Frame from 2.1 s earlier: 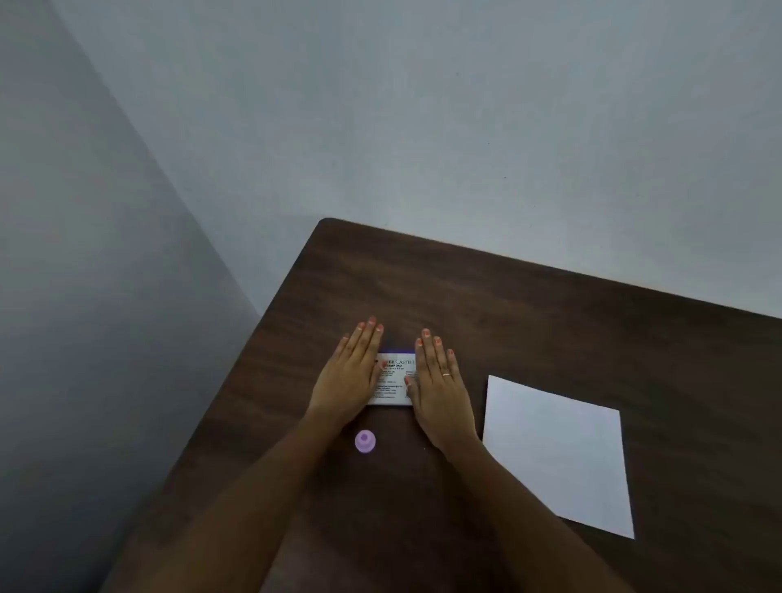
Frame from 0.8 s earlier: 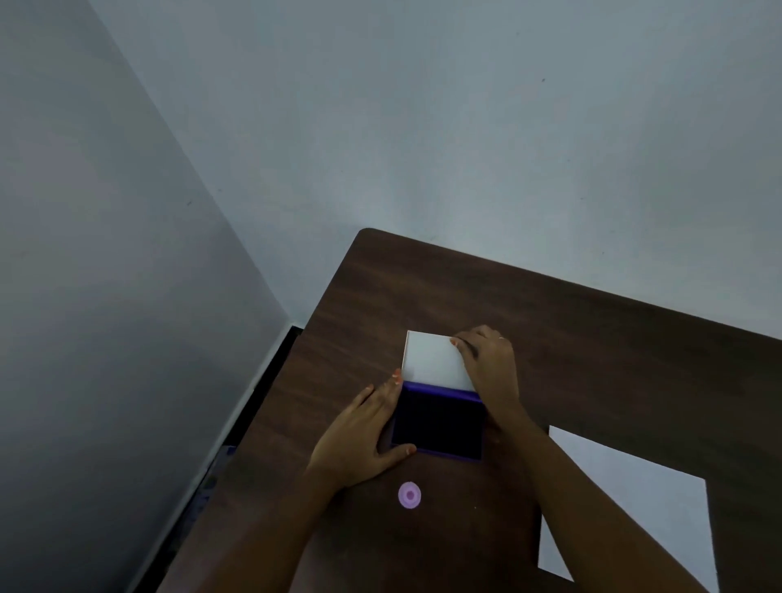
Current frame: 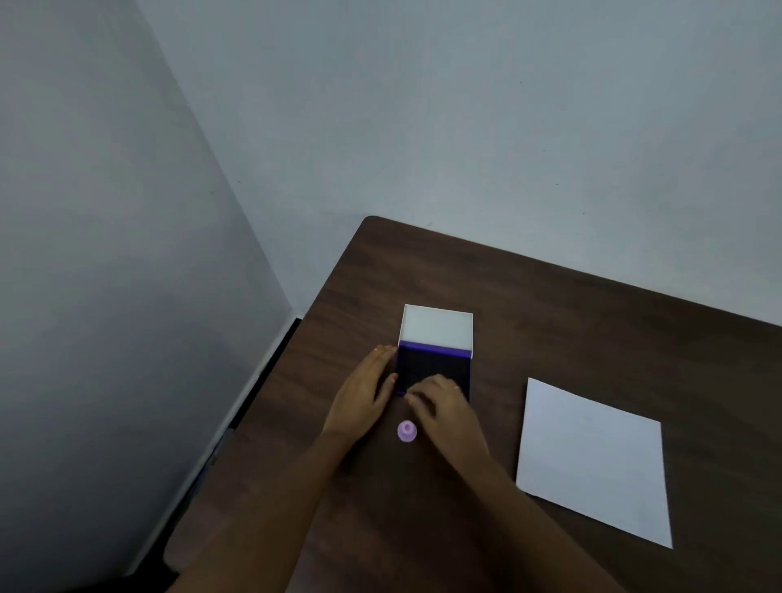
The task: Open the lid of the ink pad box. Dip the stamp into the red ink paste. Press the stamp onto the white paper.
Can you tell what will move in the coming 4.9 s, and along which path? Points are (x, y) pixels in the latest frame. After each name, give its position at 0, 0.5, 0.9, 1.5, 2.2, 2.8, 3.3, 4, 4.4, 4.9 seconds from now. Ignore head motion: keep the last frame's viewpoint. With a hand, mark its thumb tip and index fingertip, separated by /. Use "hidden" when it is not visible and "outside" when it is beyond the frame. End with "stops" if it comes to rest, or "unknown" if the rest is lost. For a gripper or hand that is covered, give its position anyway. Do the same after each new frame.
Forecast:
small pink stamp: (407, 429) (418, 426) (435, 429) (466, 417) (440, 365) (430, 369) (477, 342) (642, 422) (748, 455) (721, 441)
round stamp cap with yellow smiley: hidden (406, 433) (425, 430) (436, 445) stops
left hand: (392, 374)/(393, 343) (402, 434)/(394, 402) (434, 439)/(430, 416) (444, 454)/(444, 426) (416, 400)/(390, 356) (417, 402)/(390, 356) (418, 402)/(390, 357) (545, 413)/(547, 382) (676, 487)/(658, 420) (674, 484)/(636, 409)
right hand: (410, 399)/(407, 388) (411, 427)/(412, 417) (438, 427)/(428, 421) (467, 423)/(458, 414) (437, 361)/(440, 355) (426, 369)/(431, 356) (479, 344)/(475, 339) (649, 427)/(642, 414) (757, 463)/(756, 455) (730, 448)/(724, 438)

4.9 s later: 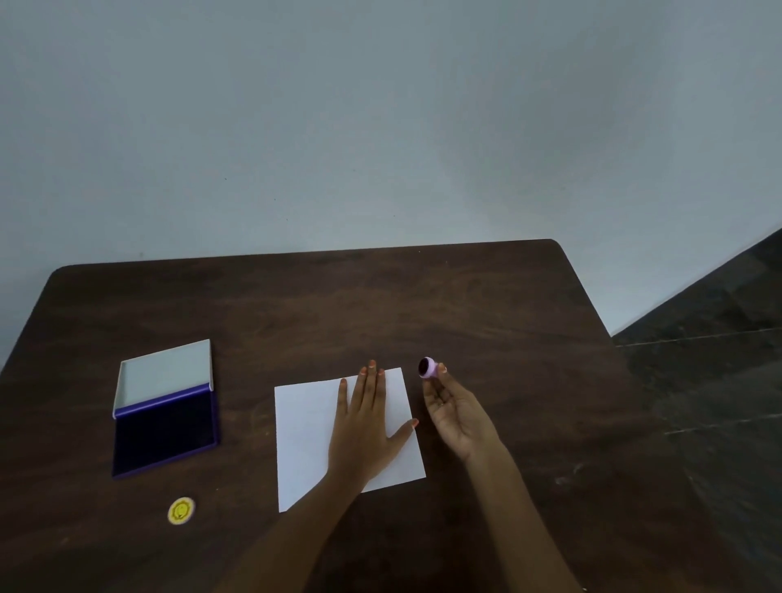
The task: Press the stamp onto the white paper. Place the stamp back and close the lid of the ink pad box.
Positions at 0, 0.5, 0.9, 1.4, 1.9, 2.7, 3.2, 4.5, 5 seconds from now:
small pink stamp: (429, 368) (400, 370) (396, 374) (392, 376) (390, 378) (443, 362) (459, 366) (256, 417) (190, 462)
left hand: (416, 418)/(380, 365) (410, 410)/(382, 365) (411, 417)/(384, 374) (408, 418)/(386, 374) (409, 417)/(388, 371) (409, 409)/(378, 363) (408, 410)/(378, 365) (195, 474)/(177, 438) (185, 510)/(191, 474)
right hand: (432, 372)/(428, 365) (397, 370)/(403, 364) (395, 373)/(397, 368) (385, 379)/(392, 364) (383, 379)/(391, 367) (441, 364)/(442, 357) (460, 367)/(456, 362) (264, 412)/(260, 407) (198, 460)/(201, 449)

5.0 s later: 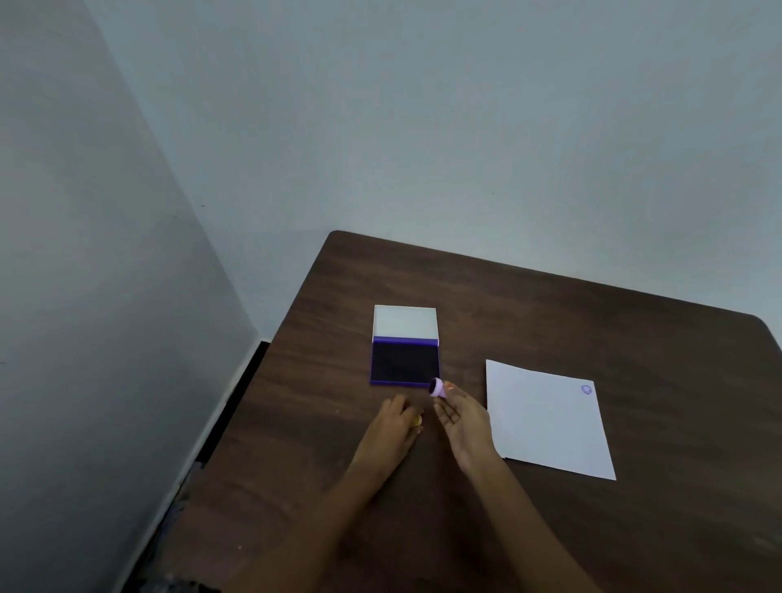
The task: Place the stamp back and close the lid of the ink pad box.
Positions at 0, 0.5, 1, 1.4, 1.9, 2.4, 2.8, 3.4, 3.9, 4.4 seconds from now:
purple ink pad box with white hinged lid: (406, 344) (406, 344) (406, 344) (406, 344) (406, 344) (406, 344) (405, 344) (408, 346) (407, 360) (406, 362)
small pink stamp: (437, 388) (427, 382) (426, 382) (425, 388) (410, 416) stops
round stamp cap with yellow smiley: (418, 421) (406, 394) (415, 386) (415, 390) hidden hidden hidden hidden hidden hidden
left hand: (421, 423)/(425, 399) (406, 387)/(410, 385) (416, 381)/(420, 378) (420, 387)/(418, 379) (363, 372)/(370, 367) (370, 331)/(363, 318) (386, 317)/(376, 307) (374, 310)/(375, 307) (375, 367)/(374, 358) (367, 389)/(374, 370)
right hand: (442, 389)/(437, 384) (430, 386)/(427, 383) (419, 379)/(424, 374) (423, 386)/(428, 383) (401, 413)/(404, 403) (438, 322)/(452, 316) (418, 313)/(441, 300) (446, 314)/(443, 307) (440, 371)/(436, 362) (446, 392)/(433, 374)

